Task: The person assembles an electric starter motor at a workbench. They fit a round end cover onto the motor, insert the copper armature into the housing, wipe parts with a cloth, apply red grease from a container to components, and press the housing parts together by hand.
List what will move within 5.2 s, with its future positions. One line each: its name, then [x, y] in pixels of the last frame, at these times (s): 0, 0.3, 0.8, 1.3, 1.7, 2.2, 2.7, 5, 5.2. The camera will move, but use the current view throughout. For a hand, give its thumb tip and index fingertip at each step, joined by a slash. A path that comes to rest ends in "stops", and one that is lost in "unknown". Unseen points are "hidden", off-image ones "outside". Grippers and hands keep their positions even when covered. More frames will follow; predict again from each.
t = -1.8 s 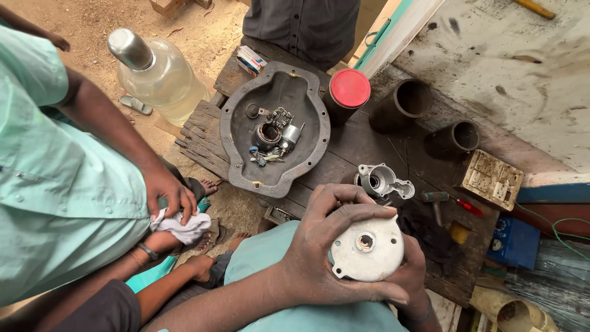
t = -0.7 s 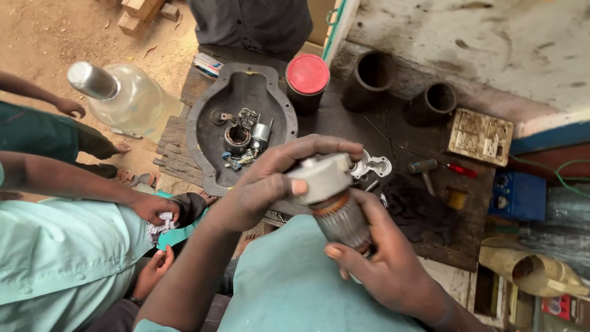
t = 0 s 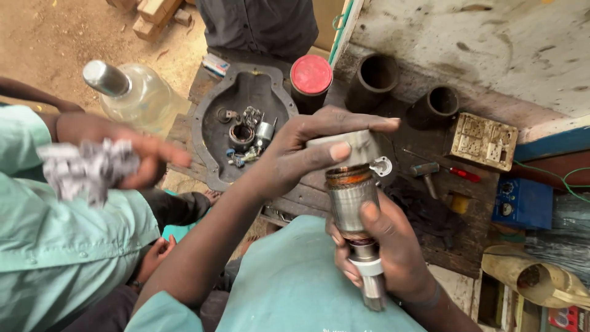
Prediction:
round silver end cover: [343, 150] [344, 173] [362, 195] [372, 233] [373, 238] [374, 217] [378, 201] [422, 212] [433, 230]
copper-wound armature: [355, 210] [355, 229] hidden hidden hidden [394, 267] [384, 256] hidden hidden
left hand: [345, 153]/[377, 133] [383, 180]/[400, 156] [404, 256]/[410, 152] [238, 319]/[447, 176] [393, 295]/[434, 238] [388, 265]/[425, 218] [417, 243]/[427, 216] [437, 257]/[469, 217] [410, 280]/[480, 230]
right hand: [379, 199]/[337, 212] [345, 230]/[350, 180] [381, 255]/[372, 200] [367, 256]/[373, 191] [384, 247]/[373, 200] [417, 240]/[362, 221] [381, 251]/[363, 219] unknown

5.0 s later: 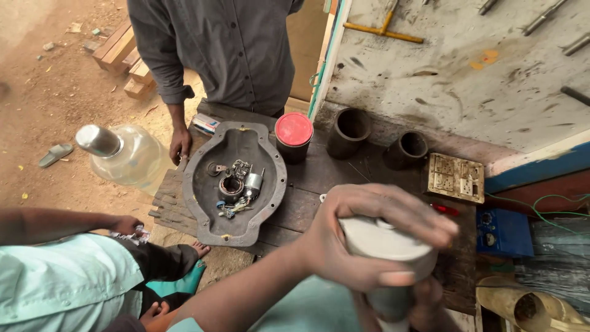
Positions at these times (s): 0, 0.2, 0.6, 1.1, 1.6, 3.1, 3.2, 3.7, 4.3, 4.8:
round silver end cover: [387, 244] [393, 260] [380, 259] [391, 234] [373, 258] [396, 225] [403, 218] [405, 185] [406, 211] [432, 263]
copper-wound armature: hidden hidden hidden hidden [376, 275] [391, 284] [397, 276] [401, 231] [401, 254] [415, 306]
left hand: [402, 284]/[426, 246] [378, 305]/[429, 257] [405, 306]/[423, 281] [431, 260]/[426, 213] [394, 305]/[418, 203] [415, 253]/[432, 211] [385, 226]/[444, 212] [411, 193]/[437, 174] [393, 204]/[434, 193] [452, 309]/[467, 248]

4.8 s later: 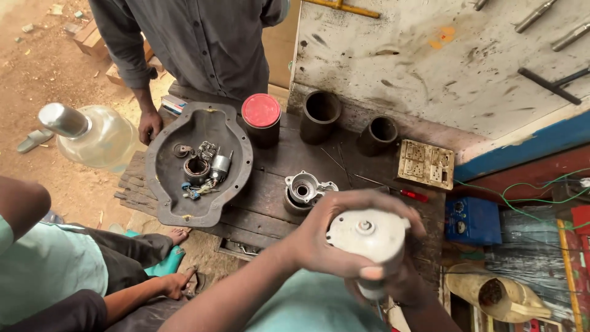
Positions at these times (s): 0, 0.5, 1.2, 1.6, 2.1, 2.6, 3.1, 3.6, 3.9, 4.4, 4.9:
round silver end cover: [367, 236] [377, 245] [366, 230] [361, 226] [363, 269] [353, 298] [342, 258] [322, 263] [309, 268] [293, 262] [314, 249]
copper-wound armature: [372, 284] [368, 284] [362, 285] [356, 280] outside outside [351, 324] [337, 307] [334, 302] [331, 296] [328, 290]
left hand: [377, 278]/[404, 222] [407, 286]/[405, 225] [377, 263]/[400, 219] [362, 257]/[396, 217] [347, 331]/[413, 270] [340, 295]/[395, 286] outside/[356, 204] [241, 273]/[323, 206] outside/[328, 237] [318, 305]/[288, 241] [265, 264]/[268, 249]
right hand: [374, 252]/[359, 227] [376, 277]/[375, 240] [363, 259]/[362, 223] [355, 256]/[356, 221] [354, 288]/[364, 237] [361, 293]/[359, 245] [373, 292]/[356, 244] [376, 311]/[326, 254] [355, 304]/[329, 246] [329, 276]/[323, 236] [351, 269]/[306, 248]

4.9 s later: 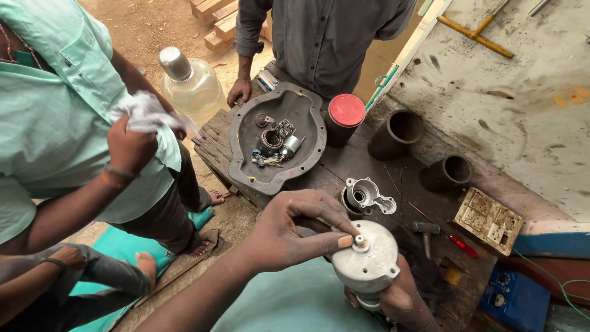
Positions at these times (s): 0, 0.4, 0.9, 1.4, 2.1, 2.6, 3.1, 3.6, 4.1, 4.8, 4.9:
round silver end cover: [365, 255] [354, 271] [357, 274] [348, 289] [349, 287] [347, 288] [349, 278] [345, 284] [344, 290] [366, 284] [378, 274]
copper-wound armature: [368, 300] [371, 315] [362, 309] hidden hidden hidden hidden hidden hidden hidden [400, 239]
left hand: [346, 243]/[350, 232] [333, 260]/[337, 245] [336, 254]/[335, 240] [331, 275]/[336, 263] [319, 265]/[327, 259] [316, 266]/[324, 258] [330, 271]/[336, 254] [329, 263]/[324, 255] [335, 257]/[329, 252] [354, 257]/[353, 238] [377, 276]/[384, 217]
right hand: [406, 287]/[351, 253] [403, 304]/[343, 252] [406, 304]/[354, 264] [381, 306]/[348, 268] [396, 309]/[345, 264] [382, 316]/[346, 267] [392, 310]/[348, 260] [362, 301]/[347, 268] [353, 304]/[347, 279] [385, 311]/[359, 262] [401, 308]/[366, 258]

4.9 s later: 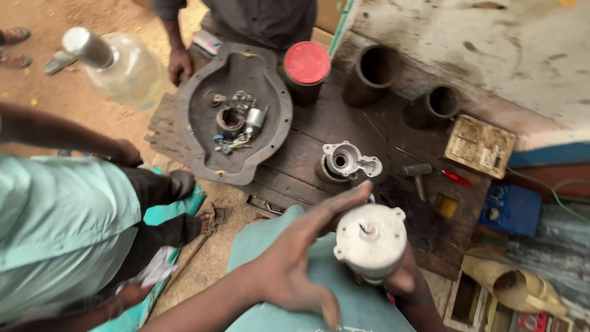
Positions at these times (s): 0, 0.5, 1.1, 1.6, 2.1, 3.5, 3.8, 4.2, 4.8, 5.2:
round silver end cover: [371, 240] [375, 214] [336, 177] [332, 222] [337, 216] [208, 187] [192, 190] [184, 197] [184, 197] [207, 192]
copper-wound armature: [372, 279] [393, 247] [412, 217] [379, 188] [366, 167] [363, 178] stops
wooden tool drawer: [267, 206] [267, 206] [267, 206] [267, 206] [267, 206] [264, 237] [259, 234] [239, 225] stops
left hand: [359, 293]/[358, 209] [407, 247]/[389, 182] [367, 220]/[329, 139] [340, 268]/[336, 191] [333, 226]/[331, 180] [210, 184]/[212, 157] [192, 188]/[192, 164] [184, 194]/[184, 172] [183, 194]/[188, 173] [208, 191]/[211, 169]
right hand: [398, 275]/[357, 222] [362, 250]/[366, 215] [388, 223]/[389, 212] [364, 183]/[376, 183] [360, 175]/[370, 165] [289, 272]/[297, 269] [296, 273]/[299, 268] [313, 242]/[317, 234] [298, 245]/[304, 245] [299, 246]/[305, 252]

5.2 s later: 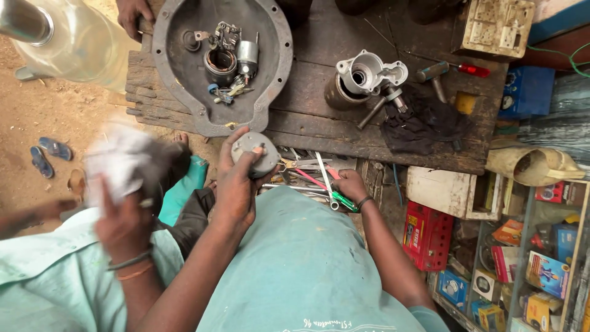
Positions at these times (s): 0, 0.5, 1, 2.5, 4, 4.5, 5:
round silver end cover: [255, 154] [279, 148] [294, 158] [381, 166] [361, 171] [366, 176] [351, 179]
red-handled pliers: [331, 172] [339, 182] [352, 192] [448, 173] [428, 189] [413, 199] [485, 164]
left hand: [259, 152]/[247, 129] [282, 148]/[274, 122] [279, 146]/[301, 129] [384, 138]/[390, 140] [389, 154]/[370, 153] [378, 159]/[379, 152] [355, 159]/[369, 157]
right hand: [333, 183]/[340, 186] [340, 194]/[342, 192] [367, 235]/[339, 189] [468, 205]/[490, 189] [467, 205]/[450, 176] [423, 216]/[406, 203] [463, 192]/[451, 202]

